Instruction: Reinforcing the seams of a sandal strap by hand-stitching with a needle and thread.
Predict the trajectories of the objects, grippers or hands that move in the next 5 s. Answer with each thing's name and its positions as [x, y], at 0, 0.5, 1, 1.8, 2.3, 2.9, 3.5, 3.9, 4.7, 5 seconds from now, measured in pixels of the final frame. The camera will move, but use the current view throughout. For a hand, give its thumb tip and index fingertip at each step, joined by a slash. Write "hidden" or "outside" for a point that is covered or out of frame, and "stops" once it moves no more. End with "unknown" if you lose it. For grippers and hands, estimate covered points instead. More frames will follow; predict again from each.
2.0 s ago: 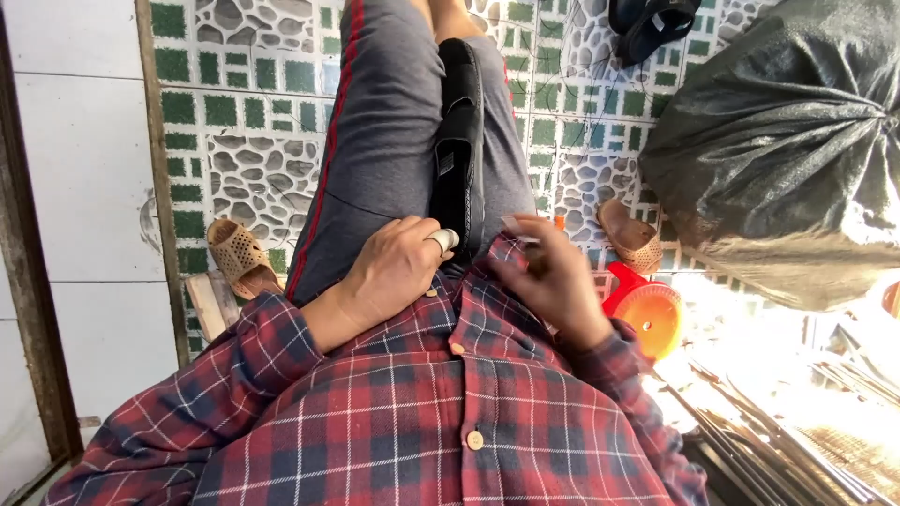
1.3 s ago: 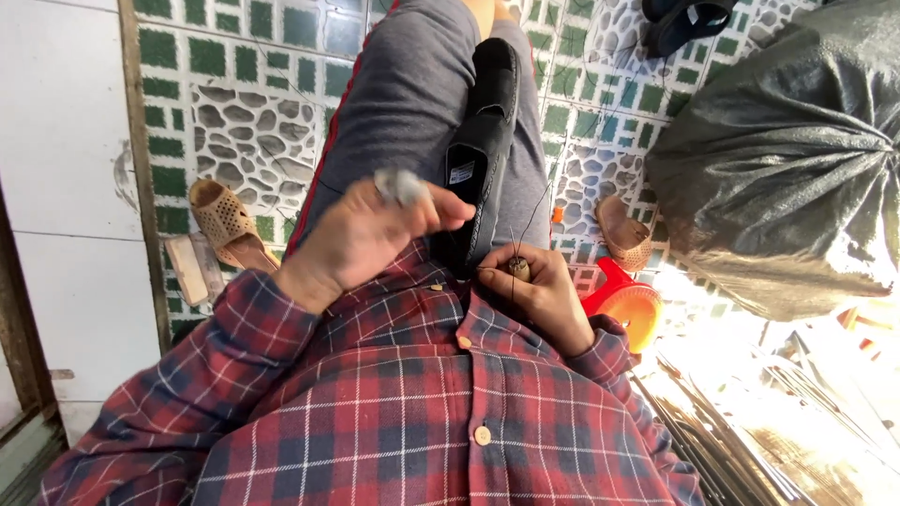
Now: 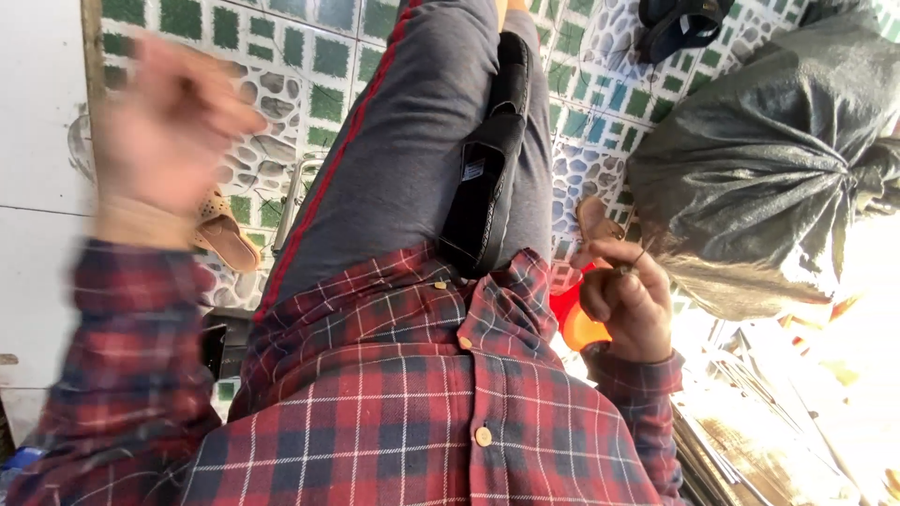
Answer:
black slide sandal: [492, 152] [501, 143] [495, 142] [492, 139] [493, 138] [494, 140] [497, 137] [491, 139] [505, 139] [507, 140]
wooden-handled stitching awl: [620, 270] hidden hidden hidden [482, 245] [483, 244] [484, 247] [493, 254] [510, 268] [490, 258]
black thread: [633, 260] hidden hidden hidden hidden [463, 246] hidden hidden [371, 194] [370, 193]
left hand: [141, 41]/[173, 66] [478, 266]/[471, 221] [481, 267]/[490, 202] [478, 261]/[491, 204] [427, 246]/[417, 260] [418, 264]/[405, 270] [469, 261]/[455, 257] [492, 242]/[482, 234] [491, 257]/[472, 263] [475, 234]/[472, 244]
right hand: [626, 279]/[601, 248] [514, 281]/[502, 245] [518, 275]/[496, 243] [501, 268]/[484, 242] [507, 272]/[494, 245] [506, 270]/[492, 244] [509, 276]/[490, 246] [577, 321]/[555, 287] [512, 295]/[511, 269] [501, 286]/[491, 268]

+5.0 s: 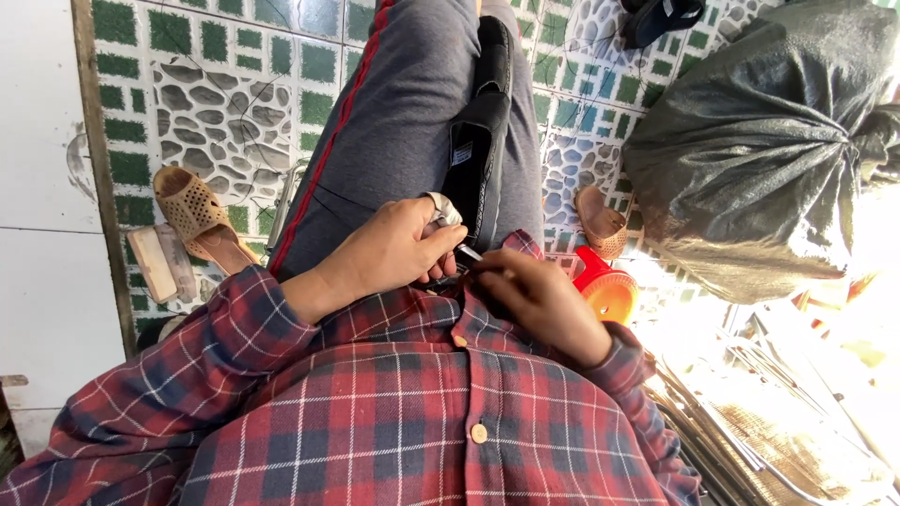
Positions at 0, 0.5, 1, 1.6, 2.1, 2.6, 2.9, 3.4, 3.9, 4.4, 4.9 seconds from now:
black slide sandal: [481, 138] [464, 141] [467, 143] [467, 143] [459, 145] [463, 139] [466, 142] [463, 141] [473, 136] [484, 138] [480, 131]
wooden-handled stitching awl: [475, 257] [822, 256] [519, 261] [516, 270] hidden hidden hidden hidden hidden [467, 241] hidden
black thread: [345, 201] hidden hidden hidden [435, 235] [352, 139] [352, 139] [352, 139] [352, 139] [370, 152] [395, 134]
left hand: [456, 234]/[455, 245] [438, 236]/[442, 230] [425, 210]/[430, 212] [496, 120]/[494, 143] [176, 42]/[167, 27] [466, 275]/[458, 210] [475, 272]/[469, 216] [467, 270]/[466, 213] [448, 263]/[455, 219] [439, 245]/[420, 259] [460, 269]/[462, 269]
right hand: [487, 284]/[477, 267] [888, 230]/[882, 204] [489, 277]/[486, 273] [482, 288]/[482, 288] [508, 280]/[487, 242] [502, 270]/[477, 242] [516, 269]/[487, 245] [494, 271]/[473, 248] [473, 271]/[458, 247] [487, 263]/[472, 239] [486, 259]/[467, 235]

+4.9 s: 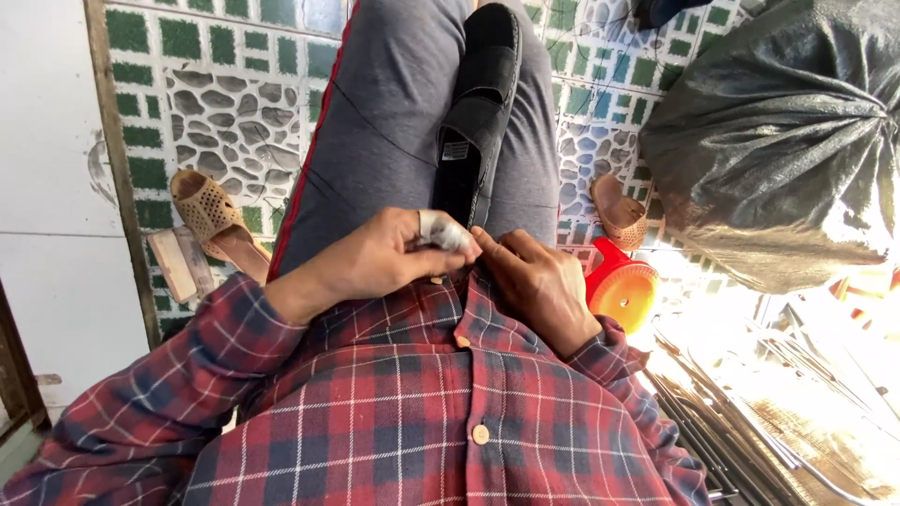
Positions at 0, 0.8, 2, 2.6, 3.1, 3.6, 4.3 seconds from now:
black thread: [373, 134] [365, 143] [358, 131] [495, 214] [370, 143] [464, 210] [501, 210]
left hand: [463, 267]/[465, 266] [461, 214]/[452, 213] [461, 239]/[440, 257] [435, 215]/[433, 225] [440, 228]/[441, 238] [474, 121]/[475, 136] [458, 188]/[443, 199]
right hand: [492, 255]/[471, 231] [554, 286]/[528, 254] [510, 283]/[510, 266] [618, 232]/[602, 233] [560, 233]/[555, 208] [476, 261]/[473, 262] [476, 263]/[479, 259]

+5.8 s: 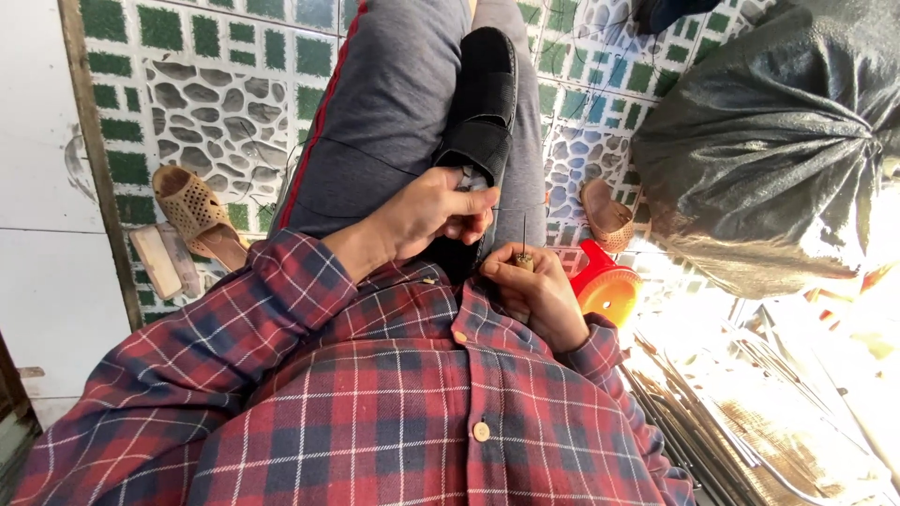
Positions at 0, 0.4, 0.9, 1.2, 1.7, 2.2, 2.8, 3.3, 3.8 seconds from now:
wooden-handled stitching awl: [523, 259] [582, 263] hidden hidden hidden hidden hidden hidden hidden
black thread: [495, 232] [489, 208] [457, 202] [447, 246] [315, 209] [315, 209] [315, 209] [315, 198] [328, 207]
left hand: [502, 199]/[482, 218] [469, 235]/[464, 208] [183, 92]/[214, 71] [369, 198]/[353, 161] [467, 276]/[470, 202] [462, 271]/[469, 206] [456, 267]/[471, 203] [447, 246]/[421, 247] [454, 250]/[453, 246]
right hand: [488, 266]/[489, 270] [533, 275]/[531, 268] [521, 285]/[512, 243] [503, 282]/[488, 245] [511, 270]/[486, 245] [497, 272]/[477, 250] [491, 277]/[469, 245] [491, 260]/[467, 230] [494, 261]/[471, 238]

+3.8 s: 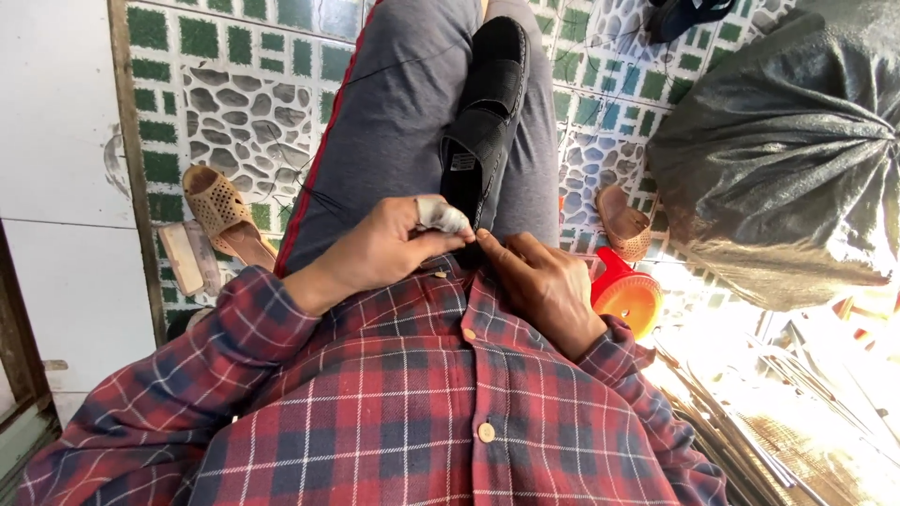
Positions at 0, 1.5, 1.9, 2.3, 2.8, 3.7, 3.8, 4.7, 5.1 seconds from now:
wooden-handled stitching awl: hidden [547, 253] [544, 258] [530, 280] [493, 284] [861, 249] [828, 251] [520, 268] [515, 270]
black thread: [337, 200] [499, 239] [475, 235] [346, 207] [346, 212] [567, 230] [564, 230] [530, 224] [533, 222]
left hand: [460, 245]/[460, 241] [453, 238]/[436, 237] [379, 178]/[388, 164] [461, 264]/[435, 262] [470, 264]/[456, 262] [450, 229]/[455, 220] [454, 239]/[463, 225] [469, 158]/[477, 168] [543, 110]/[544, 128]
right hand: [501, 257]/[477, 234] [512, 249]/[514, 239] [509, 258]/[513, 249] [487, 284]/[488, 271] [478, 294]/[470, 279] outside/[896, 195] [815, 227]/[799, 209] [484, 273]/[485, 272] [481, 282]/[480, 280]

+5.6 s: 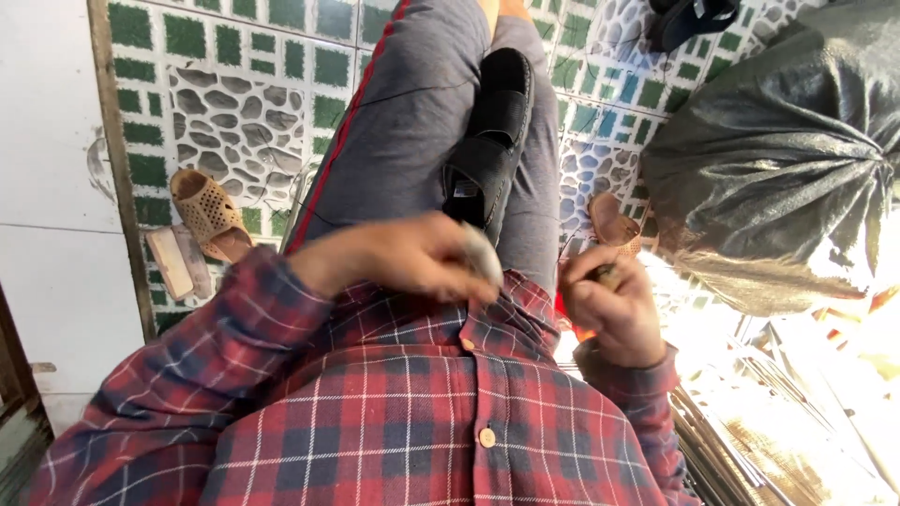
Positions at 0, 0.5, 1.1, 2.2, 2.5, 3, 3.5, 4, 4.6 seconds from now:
black slide sandal: [488, 152] [488, 152] [484, 147] [478, 149] [477, 151] [470, 146] [472, 145] [467, 151] [477, 147]
wooden-handled stitching awl: [605, 273] [550, 275] hidden hidden [470, 246] [466, 249] [489, 259] [513, 268] [518, 268]
black thread: [534, 284] [346, 199] [337, 191] [337, 191] [330, 204] [381, 223] [433, 241] [485, 261] [483, 257]
left hand: [483, 297]/[490, 298] [9, 97]/[30, 67] [464, 276]/[457, 211] [462, 262]/[448, 236] [427, 264]/[409, 262] [443, 237]/[439, 241] [460, 248]/[450, 252] [466, 258]/[455, 246] [451, 246]/[456, 221]
right hand: [572, 287]/[569, 275] [530, 279]/[526, 235] [502, 272]/[486, 242] [492, 274]/[475, 249] [494, 274]/[476, 247] [495, 273]/[472, 246] [496, 272]/[472, 247] [548, 293]/[521, 270] [518, 283]/[517, 267]

